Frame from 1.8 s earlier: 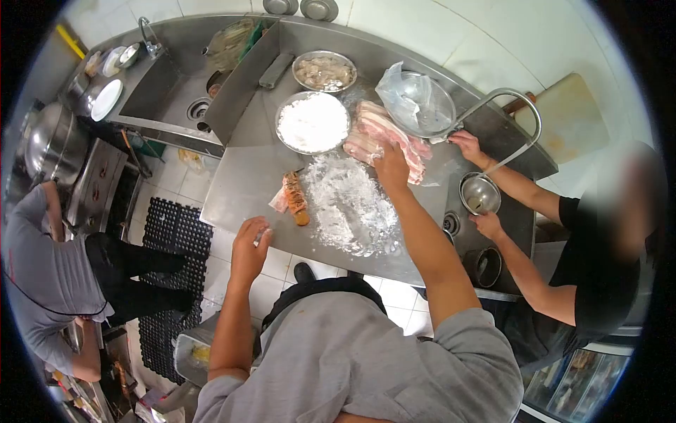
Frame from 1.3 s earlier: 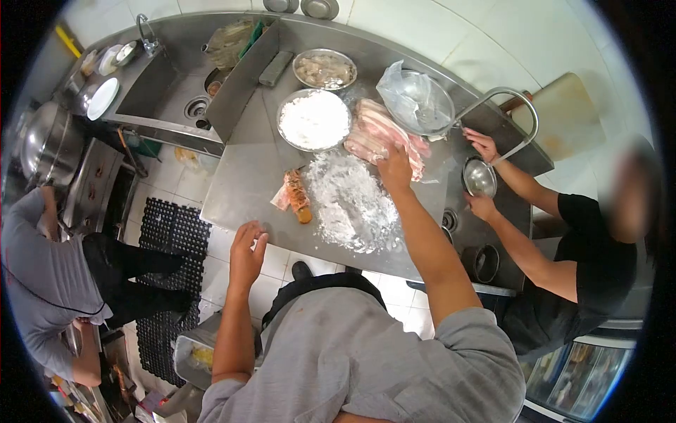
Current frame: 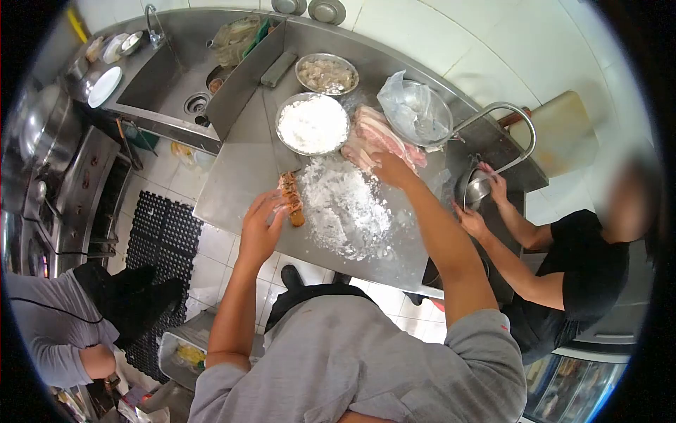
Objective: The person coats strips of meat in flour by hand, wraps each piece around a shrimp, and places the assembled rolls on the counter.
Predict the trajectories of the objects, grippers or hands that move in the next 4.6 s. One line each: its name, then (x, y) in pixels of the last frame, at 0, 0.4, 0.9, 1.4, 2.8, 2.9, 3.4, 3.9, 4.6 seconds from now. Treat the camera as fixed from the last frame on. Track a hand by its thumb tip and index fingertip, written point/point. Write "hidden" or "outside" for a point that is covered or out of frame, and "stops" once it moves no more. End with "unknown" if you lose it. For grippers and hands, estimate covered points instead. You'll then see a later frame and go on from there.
thin strip of streaky meat: (362, 157) (374, 161) (353, 183) (344, 209) stops
left hand: (284, 210)/(283, 202) (350, 157)/(350, 149) (333, 159)/(334, 160) (334, 170)/(332, 167) (276, 197)/(267, 194) (274, 201)/(265, 197) (276, 204)/(270, 196) (275, 195)/(267, 193) (333, 186)/(336, 178)
right hand: (373, 171)/(371, 155) (392, 159)/(386, 146) (368, 191)/(357, 185) (361, 235)/(357, 225) (335, 131)/(330, 126) (335, 132)/(330, 129) (362, 199)/(352, 195) (345, 168)/(337, 156) (348, 198)/(343, 193)

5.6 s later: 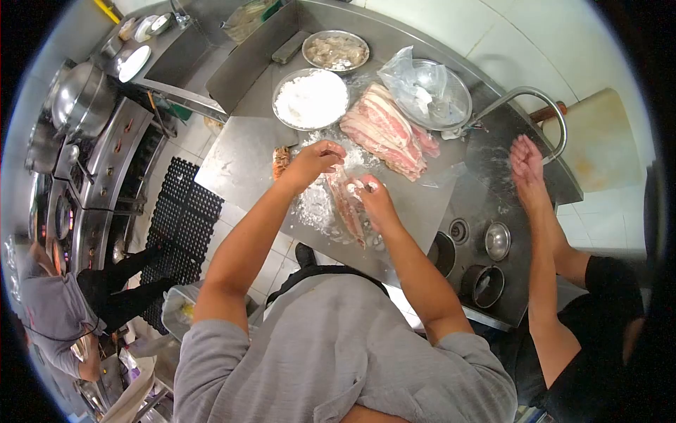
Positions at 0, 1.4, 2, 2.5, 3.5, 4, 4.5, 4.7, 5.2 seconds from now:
raw peeled shrimp: hidden hidden hidden hidden (329, 60) (325, 78) (321, 96) (325, 92) (339, 189)
left hand: (337, 158)/(342, 154) (336, 179)/(341, 166) (303, 165)/(308, 154) (255, 167)/(249, 150) (258, 169)/(254, 153) (262, 168)/(254, 157) (262, 168)/(254, 156) (258, 167)/(253, 160) (302, 198)/(296, 181)
right hand: (354, 187)/(353, 184) (348, 215)/(351, 217) (366, 222)/(371, 218) (358, 52)/(356, 47) (334, 64)/(329, 56) (341, 101)/(329, 95) (330, 96)/(320, 87) (329, 94)/(319, 80) (346, 195)/(333, 182)

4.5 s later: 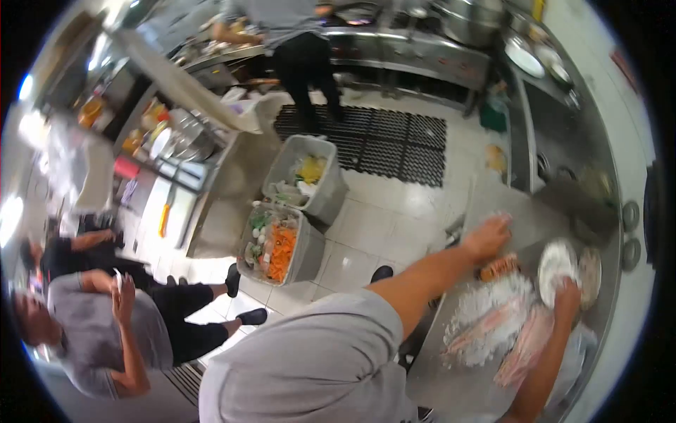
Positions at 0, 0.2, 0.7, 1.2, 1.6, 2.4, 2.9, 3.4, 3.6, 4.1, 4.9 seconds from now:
thin strip of streaky meat: (483, 327) (483, 327) (483, 327) (487, 325) (491, 325) (500, 312) (505, 313) (498, 316) (497, 317) (503, 315) (505, 316)
raw peeled shrimp: (559, 282) (562, 285) (496, 326) (464, 351) hidden hidden hidden hidden hidden hidden hidden
left hand: (499, 244)/(507, 234) (499, 241)/(503, 234) (491, 298)/(508, 292) (478, 329)/(489, 329) (480, 328)/(490, 329) (479, 331)/(494, 332) (482, 329)/(495, 332) (478, 336)/(492, 334) (484, 334)/(496, 328) (486, 328)/(504, 328) (503, 319)/(519, 312)
right hand: (560, 291)/(565, 279) (561, 289)/(571, 276) (492, 333)/(502, 319) (447, 361)/(462, 349) (456, 357)/(469, 349) (523, 310)/(525, 304) (511, 324)/(518, 318) (470, 344)/(488, 336) (471, 341)/(491, 331) (496, 334)/(503, 325) (503, 329)/(514, 315)

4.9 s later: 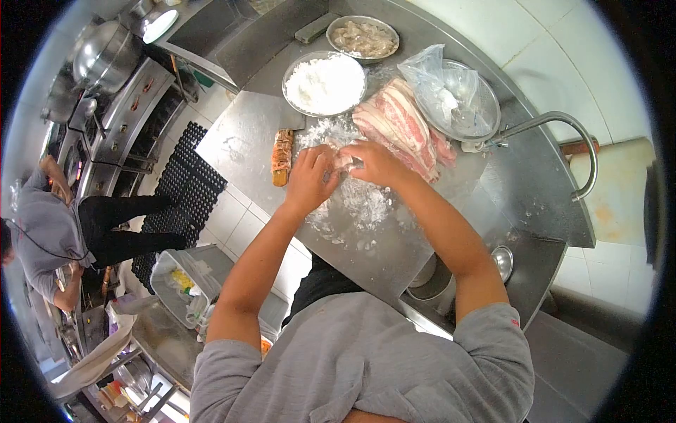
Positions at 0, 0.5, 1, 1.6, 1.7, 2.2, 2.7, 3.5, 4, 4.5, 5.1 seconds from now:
thin strip of streaky meat: (343, 162) (342, 149) (336, 141) (338, 134) (347, 145) (346, 174) (345, 187) (337, 192) (334, 85) (320, 89) (323, 77)
left hand: (335, 172)/(333, 152) (334, 160)/(332, 142) (329, 153)/(331, 136) (315, 158)/(309, 144) (324, 165)/(320, 149) (342, 182)/(334, 161) (335, 186)/(340, 172) (318, 176)/(347, 172) (323, 87)/(303, 57) (250, 148)/(242, 134) (262, 165)/(252, 154)
right hand: (351, 171)/(341, 153) (349, 161)/(340, 137) (343, 147)/(332, 129) (342, 138)/(343, 120) (354, 143)/(348, 139) (367, 178)/(363, 164) (359, 194)/(354, 172) (343, 212)/(340, 186) (353, 95)/(355, 77) (339, 73)/(335, 72) (329, 79)/(316, 63)

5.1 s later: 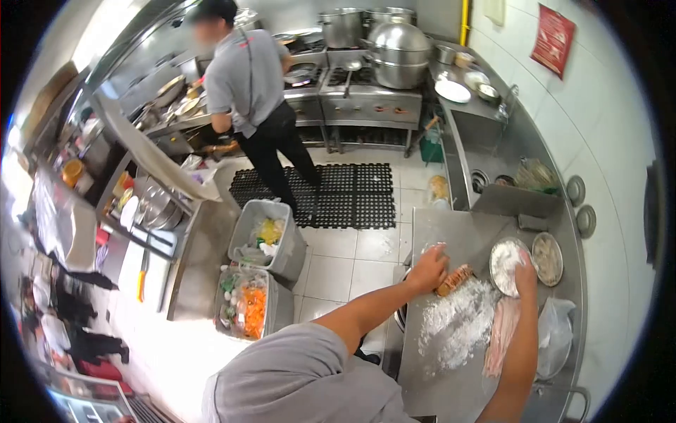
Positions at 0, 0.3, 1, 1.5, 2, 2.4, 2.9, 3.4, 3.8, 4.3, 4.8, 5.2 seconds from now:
thin strip of streaky meat: (513, 262) (511, 262) (506, 269) (509, 265) (512, 267) (515, 268) (549, 265) (540, 357) stops
right hand: (515, 268)/(519, 251) (508, 274)/(513, 254) (504, 279)/(507, 261) (505, 275)/(511, 257) (507, 274)/(515, 259) (512, 276)/(514, 264) (544, 272)/(556, 260) (550, 349)/(559, 342) (515, 348)/(522, 339) (510, 339)/(514, 336) (502, 330)/(511, 320) (503, 319)/(510, 319)

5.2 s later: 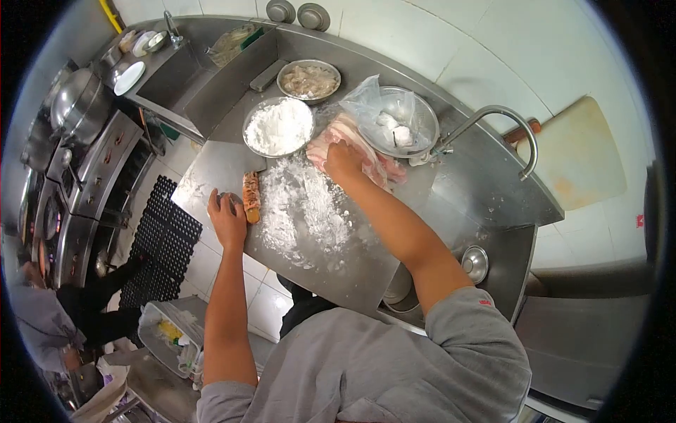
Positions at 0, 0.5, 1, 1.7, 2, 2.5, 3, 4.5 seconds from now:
thin strip of streaky meat: hidden hidden (350, 165) (361, 167) (335, 165) (303, 222) (302, 226) (300, 218)
left hand: (236, 204)/(229, 195) (235, 203)/(228, 194) (289, 168)/(281, 145) (354, 156)/(347, 152) (318, 140)/(316, 141) (286, 182)/(292, 180) (286, 173)/(287, 169) (215, 199)/(211, 187)
right hand: (328, 160)/(335, 153) (321, 161)/(325, 149) (356, 165)/(355, 153) (370, 179)/(365, 167) (361, 191)/(357, 183) (318, 247)/(317, 241) (318, 253)/(316, 247) (322, 98)/(317, 91)

